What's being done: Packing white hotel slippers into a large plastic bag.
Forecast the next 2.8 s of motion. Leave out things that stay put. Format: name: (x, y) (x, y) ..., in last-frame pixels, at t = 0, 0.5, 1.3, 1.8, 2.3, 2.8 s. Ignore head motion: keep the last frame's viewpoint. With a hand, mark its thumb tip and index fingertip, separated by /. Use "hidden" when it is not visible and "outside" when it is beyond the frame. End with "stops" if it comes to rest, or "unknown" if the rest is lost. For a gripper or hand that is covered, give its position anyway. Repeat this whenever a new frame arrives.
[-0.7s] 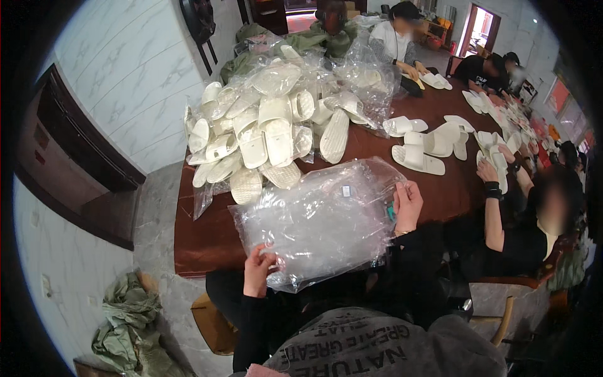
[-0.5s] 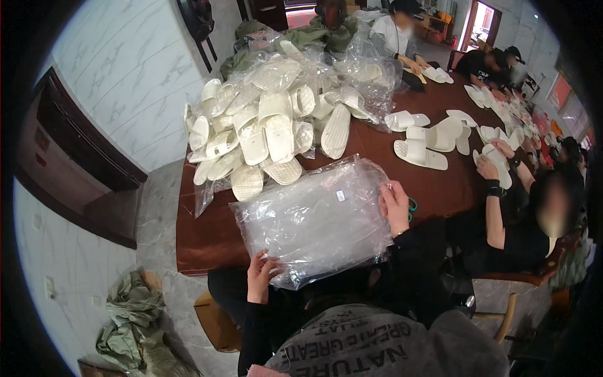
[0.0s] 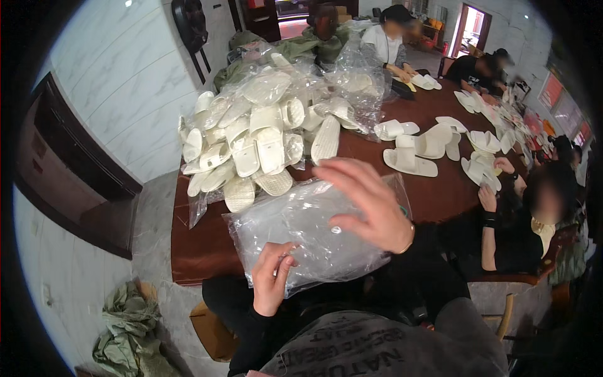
left hand: (289, 258)/(292, 247) (267, 266)/(272, 266) (272, 242)/(257, 226) (275, 244)/(261, 230) (281, 246)/(268, 234) (282, 244)/(268, 229)
right hand: (338, 200)/(333, 173) (294, 185)/(293, 165) (300, 253)/(291, 232) (369, 164)/(369, 161) (361, 125)/(361, 112) (372, 117)/(374, 119)

